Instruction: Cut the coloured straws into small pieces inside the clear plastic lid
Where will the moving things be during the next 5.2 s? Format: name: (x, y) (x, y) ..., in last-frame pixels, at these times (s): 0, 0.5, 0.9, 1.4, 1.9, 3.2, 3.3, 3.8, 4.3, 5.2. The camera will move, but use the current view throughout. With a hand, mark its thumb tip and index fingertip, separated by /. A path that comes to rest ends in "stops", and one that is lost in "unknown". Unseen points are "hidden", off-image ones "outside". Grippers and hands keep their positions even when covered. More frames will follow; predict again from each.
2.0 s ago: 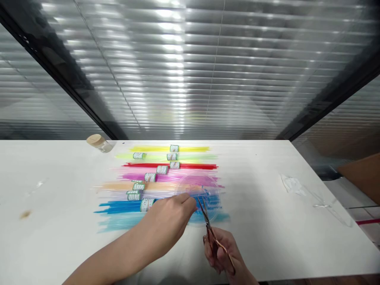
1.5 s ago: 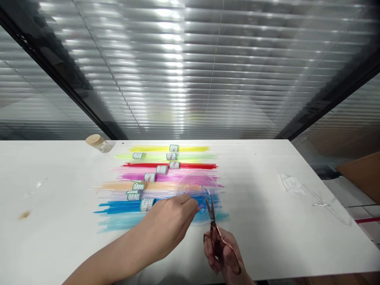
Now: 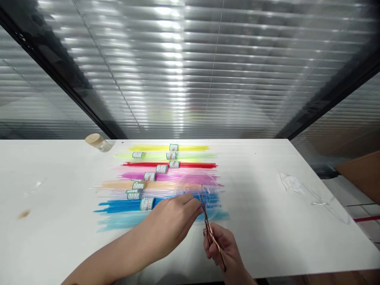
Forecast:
rose-gold scissors: (210, 231) (209, 231) (209, 232) (207, 231) (212, 226) (234, 208) stops
left hand: (194, 212)/(194, 221) (196, 209)/(195, 218) (193, 211)/(192, 221) (194, 207)/(192, 219) (191, 202)/(184, 214) (197, 192)/(198, 196) (198, 192)/(199, 198) (195, 193)/(199, 198) (198, 194)/(201, 198) (191, 190)/(196, 194)
right hand: (210, 246)/(208, 252) (208, 245)/(211, 252) (207, 245)/(211, 251) (203, 241)/(210, 251) (209, 234)/(217, 249) (231, 211)/(233, 229) stops

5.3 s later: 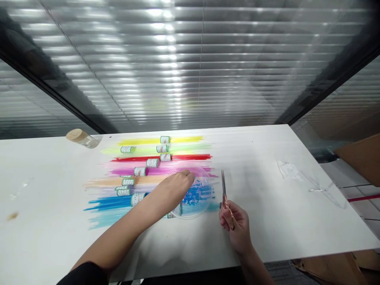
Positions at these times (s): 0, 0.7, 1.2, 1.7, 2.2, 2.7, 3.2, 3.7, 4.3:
rose-gold scissors: (226, 201) (225, 201) (225, 201) (225, 202) (224, 196) (223, 151) (212, 155) (208, 159) (205, 161)
left hand: (180, 185)/(189, 187) (181, 188)/(185, 195) (184, 188)/(190, 191) (178, 189)/(189, 191) (175, 193)/(188, 192) (175, 193)/(188, 193) (184, 189)/(189, 191) (170, 171)/(178, 167) (152, 166)/(162, 163)
right hand: (223, 206)/(226, 223) (222, 206)/(225, 223) (223, 207)/(224, 222) (222, 207)/(225, 222) (221, 201)/(221, 214) (215, 155)/(221, 164) (214, 160)/(213, 160) (210, 165)/(212, 166) (207, 168)/(211, 170)

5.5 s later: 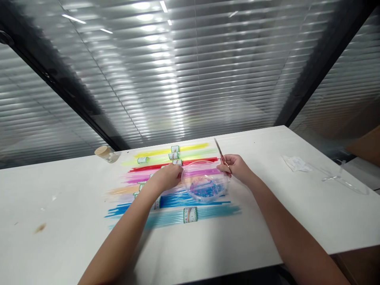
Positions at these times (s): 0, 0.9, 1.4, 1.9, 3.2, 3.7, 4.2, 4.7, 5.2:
rose-gold scissors: (223, 158) (254, 141) (226, 154) (215, 162) (206, 177) (203, 181) (200, 185) (203, 184) (199, 186)
clear round plastic lid: (205, 181) (222, 157) (200, 174) (188, 178) stops
single pale orange straw: hidden (254, 227) (150, 146) hidden (95, 230) (93, 235) (90, 245) stops
left hand: (178, 177)/(180, 180) (237, 224)/(238, 223) (153, 165)/(156, 159) unknown
right hand: (216, 167)/(223, 168) (238, 150)/(245, 153) (214, 163)/(221, 166) (206, 166)/(211, 171) (198, 183)/(211, 195) (196, 186)/(213, 198) (193, 192)/(211, 205) (194, 188)/(210, 203) (191, 192)/(208, 206)

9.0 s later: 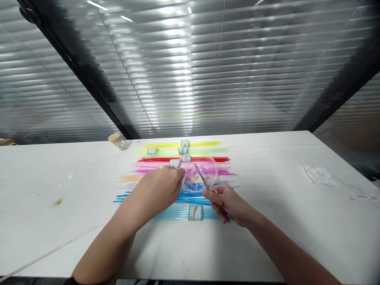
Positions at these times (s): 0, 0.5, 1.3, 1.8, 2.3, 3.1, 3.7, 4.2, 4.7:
left hand: (178, 177)/(174, 189) (177, 177)/(174, 189) (180, 178)/(177, 189) (182, 178)/(178, 189) (184, 179)/(180, 187) (180, 177)/(177, 189) (182, 177)/(178, 188) (184, 177)/(180, 188) (187, 179)/(182, 187)

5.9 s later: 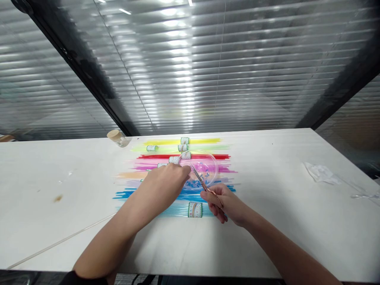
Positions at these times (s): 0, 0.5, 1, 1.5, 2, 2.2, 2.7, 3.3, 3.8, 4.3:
single pale orange straw: (104, 219) (102, 218) (104, 218) (105, 218) (109, 218) (110, 218) (112, 214) stops

